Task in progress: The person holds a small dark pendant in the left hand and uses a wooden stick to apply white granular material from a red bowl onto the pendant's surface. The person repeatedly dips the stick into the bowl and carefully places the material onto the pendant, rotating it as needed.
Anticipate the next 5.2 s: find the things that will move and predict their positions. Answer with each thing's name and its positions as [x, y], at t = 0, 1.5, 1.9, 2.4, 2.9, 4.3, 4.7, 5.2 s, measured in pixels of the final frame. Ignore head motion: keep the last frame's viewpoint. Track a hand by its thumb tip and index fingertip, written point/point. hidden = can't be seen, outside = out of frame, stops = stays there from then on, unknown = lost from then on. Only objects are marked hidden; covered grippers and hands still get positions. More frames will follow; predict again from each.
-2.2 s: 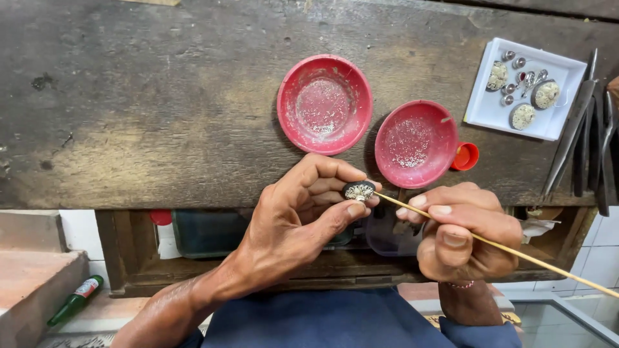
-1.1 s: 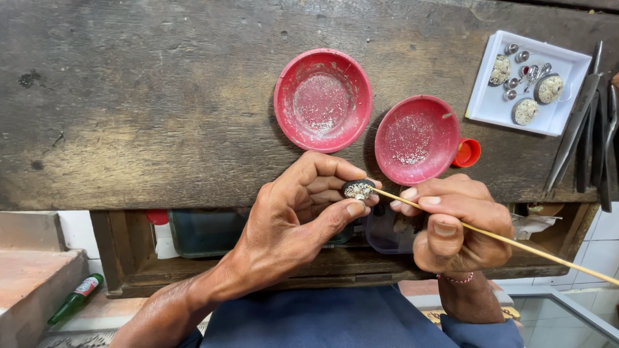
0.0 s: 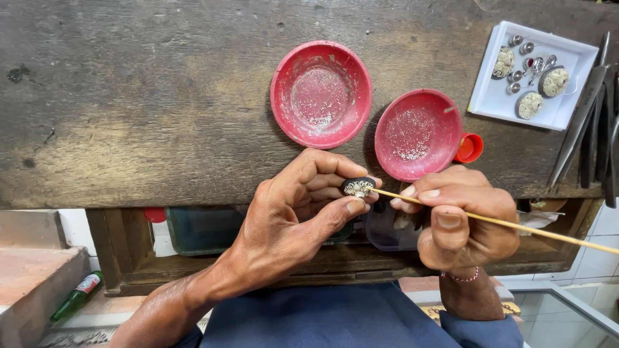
small dark oval pendant with silver filigree: [358, 187] [361, 188] [362, 192] [351, 189] [342, 193] stops
thin wooden stick: [496, 221] [501, 211] [521, 196] [472, 185] [437, 174] [422, 172] [427, 171] [429, 168]
left hand: [361, 206]/[359, 176] [362, 207]/[363, 178] [364, 209]/[369, 181] [349, 204]/[356, 179] [339, 207]/[349, 182] stops
right hand: [450, 202]/[431, 197] [455, 194]/[432, 194] [491, 177]/[479, 163] [456, 173]/[459, 163] [394, 147]/[396, 145] [373, 145]/[379, 142] [377, 141]/[381, 143] [381, 140]/[388, 137]

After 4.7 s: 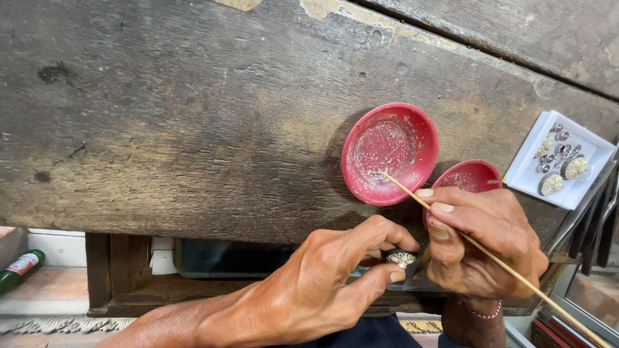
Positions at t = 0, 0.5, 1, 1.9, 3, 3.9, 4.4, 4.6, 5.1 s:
small dark oval pendant with silver filigree: [400, 259] [401, 258] [402, 259] [412, 256] [417, 260] stops
thin wooden stick: [494, 257] [495, 253] [497, 255] [559, 298] [540, 289] [541, 291] [540, 289] stops
left hand: [394, 273]/[411, 250] [394, 271]/[411, 249] [396, 272]/[412, 251] [414, 276]/[419, 241] [418, 278]/[424, 247] stops
right hand: [441, 212]/[444, 213] [445, 211]/[450, 208] [444, 209]/[450, 210] [535, 279]/[537, 274] [500, 268]/[494, 263] [499, 272]/[493, 264] [502, 269]/[495, 263] stops

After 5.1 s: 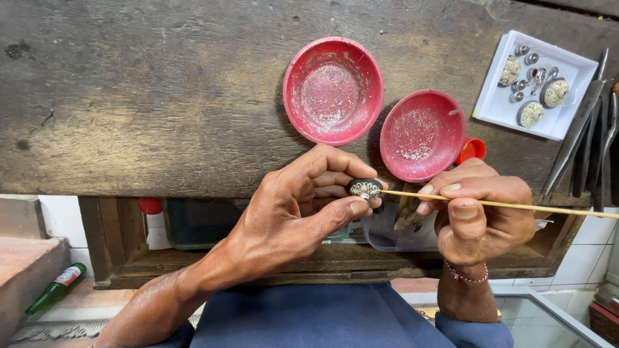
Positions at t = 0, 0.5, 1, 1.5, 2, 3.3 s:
thin wooden stick: [501, 205] [499, 202] [507, 205] [535, 195] [521, 193] [523, 190]
right hand: [462, 192]/[456, 191] [461, 190]/[455, 189] [474, 194]/[467, 191] [501, 177]/[496, 172] [485, 174]/[483, 172] [491, 174]/[490, 169]

